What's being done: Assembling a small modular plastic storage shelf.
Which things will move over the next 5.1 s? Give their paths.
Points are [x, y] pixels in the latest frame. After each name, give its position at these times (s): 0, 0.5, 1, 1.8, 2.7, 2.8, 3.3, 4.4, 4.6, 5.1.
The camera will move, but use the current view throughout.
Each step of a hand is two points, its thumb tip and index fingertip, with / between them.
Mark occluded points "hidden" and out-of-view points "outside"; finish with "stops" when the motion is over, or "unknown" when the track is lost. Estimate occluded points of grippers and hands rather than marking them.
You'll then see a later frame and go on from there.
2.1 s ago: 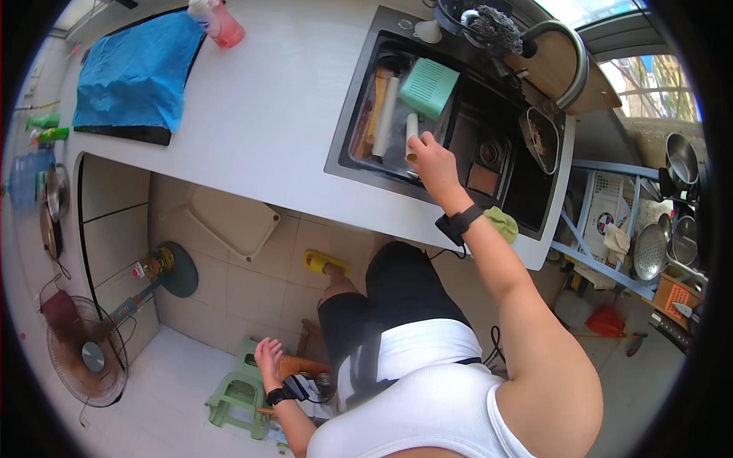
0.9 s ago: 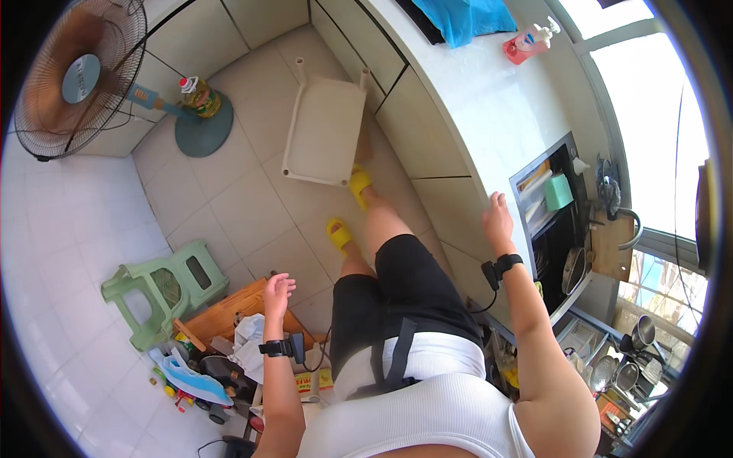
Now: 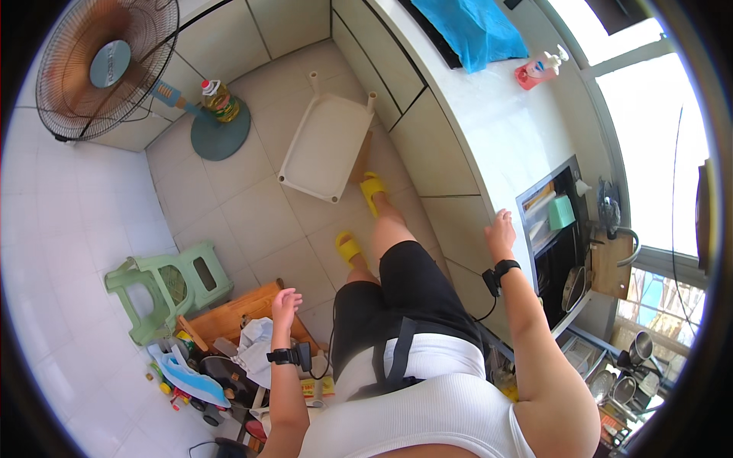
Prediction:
white plastic tube: [371, 102] [371, 102] [371, 102] [428, 172] [411, 160] [418, 159] [542, 206] hidden hidden hidden
white plastic tube: [315, 84] [315, 84] [315, 84] [315, 84] [315, 84] [315, 84] [315, 84] [393, 124] [392, 130] [391, 129]
left hand: [290, 290]/[294, 287] [293, 284]/[295, 280] [303, 280]/[305, 277] [315, 272]/[317, 271] [314, 271]/[316, 268] [311, 271]/[314, 268] [304, 272]/[306, 272] [313, 292]/[314, 289] [313, 303]/[315, 299] [313, 303]/[315, 298]
right hand: [491, 227]/[506, 208] [490, 224]/[507, 206] [493, 222]/[509, 205] [442, 174]/[443, 168] [431, 184]/[439, 179] [440, 198]/[446, 185] [542, 237]/[553, 235] [396, 130]/[391, 119] [400, 127]/[401, 124] [401, 124]/[403, 126]

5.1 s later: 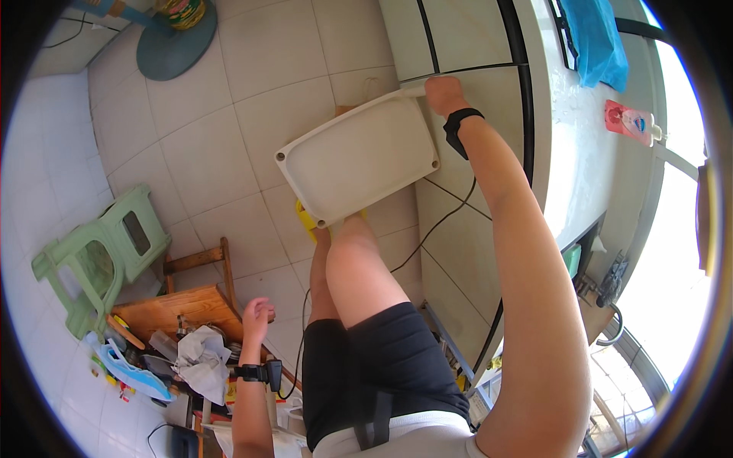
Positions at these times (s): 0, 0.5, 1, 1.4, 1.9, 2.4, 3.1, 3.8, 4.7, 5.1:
white plastic tube: [419, 90] [418, 93] [418, 91] [430, 93] [462, 193] [568, 285] hidden hidden hidden hidden
left hand: [264, 305]/[266, 297] [269, 288]/[270, 284] [290, 218]/[288, 212] [294, 227]/[293, 221] [264, 250]/[267, 244] [268, 257]/[268, 252] [311, 216]/[308, 211] [285, 164]/[277, 147] [283, 158]/[285, 150] [285, 155]/[287, 149]
right hand: [434, 86]/[435, 90] [433, 85]/[438, 88] [437, 89]/[440, 89] [430, 83]/[437, 97] [468, 234]/[477, 207] [561, 269]/[582, 265] [340, 198]/[331, 188] [285, 162]/[286, 145] stops

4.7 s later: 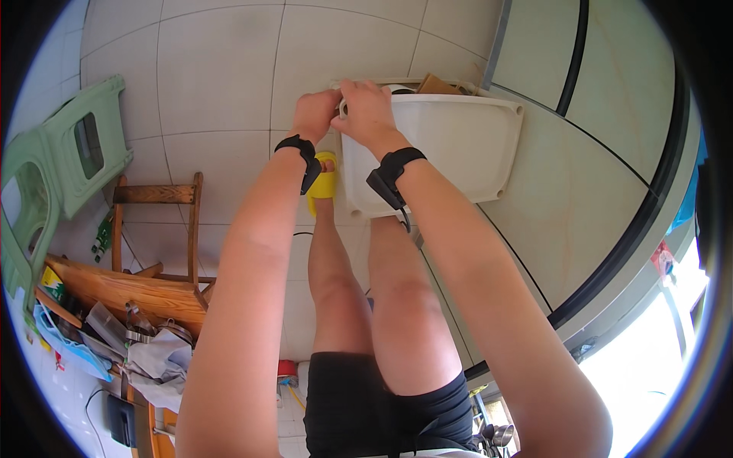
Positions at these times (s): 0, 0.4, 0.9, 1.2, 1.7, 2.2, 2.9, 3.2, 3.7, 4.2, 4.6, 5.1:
white plastic storage shelf: [441, 147] [441, 146] [443, 142] [444, 143] [446, 142] [446, 142] [418, 140] [413, 135] [431, 136] [440, 143] [429, 146] [438, 137]
left hand: [334, 105]/[342, 95] [339, 102]/[344, 95] [342, 100]/[344, 96] [344, 103]/[346, 100] [345, 97]/[350, 92] [323, 125]/[316, 114] [334, 184]/[340, 188] [322, 180]/[328, 179] [332, 167]/[332, 167] [347, 180]/[343, 188] [334, 215]/[335, 205] [345, 192]/[344, 190]
right hand: [339, 117]/[346, 94] [342, 112]/[349, 95] [343, 117]/[351, 93] [345, 116]/[351, 93] [345, 112]/[352, 95] [338, 119]/[349, 96] [341, 208]/[352, 197] [327, 214]/[329, 206] [348, 201]/[349, 198] [360, 203]/[360, 203] [346, 207]/[342, 205] [350, 194]/[348, 192]

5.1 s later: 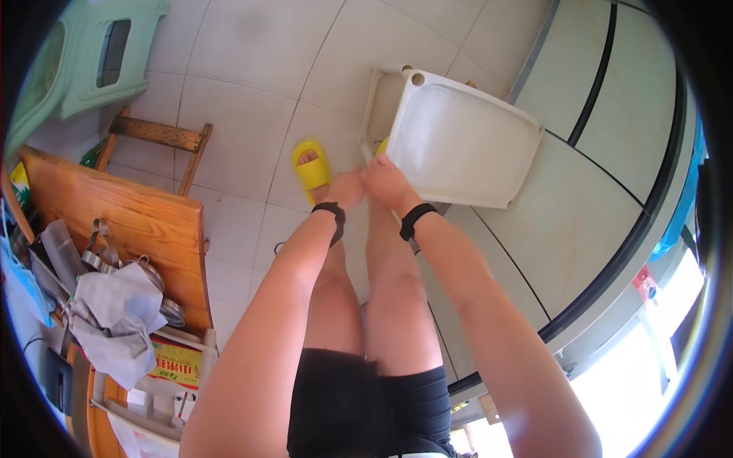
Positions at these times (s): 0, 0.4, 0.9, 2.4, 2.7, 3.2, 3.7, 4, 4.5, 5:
white plastic storage shelf: [463, 142] [462, 141] [461, 141] [386, 105] [375, 101] [378, 107] [372, 106] [387, 116] [408, 119] [387, 117]
left hand: [361, 177]/[359, 175] [367, 168]/[365, 169] [363, 171]/[363, 159] [378, 202]/[381, 183] [382, 198]/[384, 183] [381, 200]/[374, 179] [361, 211]/[370, 196] [364, 233]/[368, 213] [456, 158]/[478, 149] [440, 169]/[451, 165]
right hand: [371, 175]/[370, 174] [371, 179]/[371, 179] [381, 181]/[376, 179] [417, 191]/[415, 196] [417, 188]/[410, 199] [418, 202]/[411, 208] [456, 156]/[463, 157] [454, 160]/[464, 161] [454, 172]/[449, 168] [437, 157]/[429, 155]

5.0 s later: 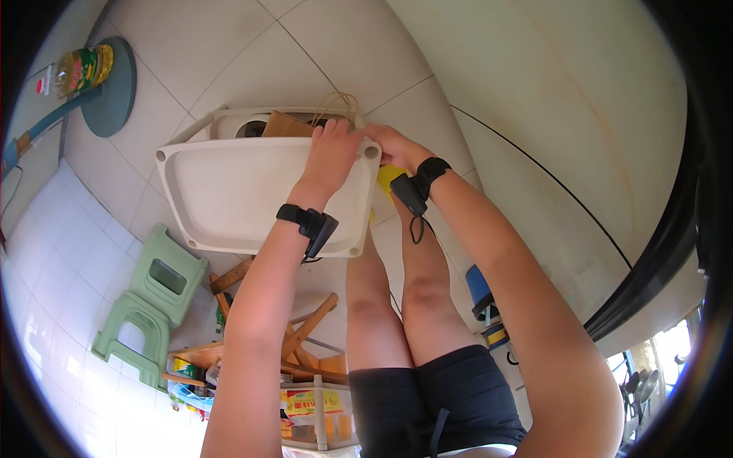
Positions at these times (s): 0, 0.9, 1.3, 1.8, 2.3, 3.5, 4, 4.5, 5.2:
white plastic storage shelf: [261, 192] [254, 205] [253, 205] [258, 205] [262, 199] [267, 200] [272, 208] [264, 234] [254, 261]
left hand: [354, 153]/[358, 137] [364, 160]/[348, 138] [355, 159]/[351, 139] [346, 153]/[337, 140] [370, 151]/[345, 146] [305, 146]/[276, 125] [180, 206]/[170, 208] [167, 243]/[167, 248] [152, 262]/[150, 266]
right hand: [361, 126]/[356, 132] [348, 128]/[348, 129] [339, 131]/[340, 137] [345, 129]/[346, 131] [350, 129]/[351, 131] [356, 132]/[356, 134] [360, 125]/[357, 132] [355, 146]/[369, 148] [352, 188]/[374, 181]

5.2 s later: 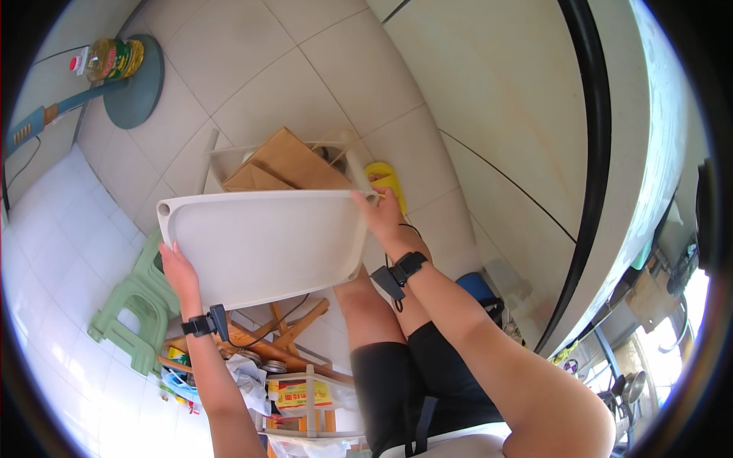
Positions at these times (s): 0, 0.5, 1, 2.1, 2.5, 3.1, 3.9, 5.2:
white plastic storage shelf: [268, 245] [275, 248] [273, 228] [313, 213] [310, 216] [320, 219] [309, 193] [303, 222]
left hand: [174, 240]/[170, 244] [178, 255]/[172, 259] [182, 236]/[177, 242] [363, 142]/[354, 142] [363, 134]/[355, 146] [364, 152]/[360, 160] [362, 152]/[355, 156] [389, 212]/[373, 197]
right hand: [355, 190]/[372, 187] [367, 180]/[378, 180] [353, 167]/[359, 180] [335, 169]/[347, 166] [332, 169]/[346, 168] [347, 191]/[354, 180] [353, 188]/[354, 185] [370, 167]/[375, 175]

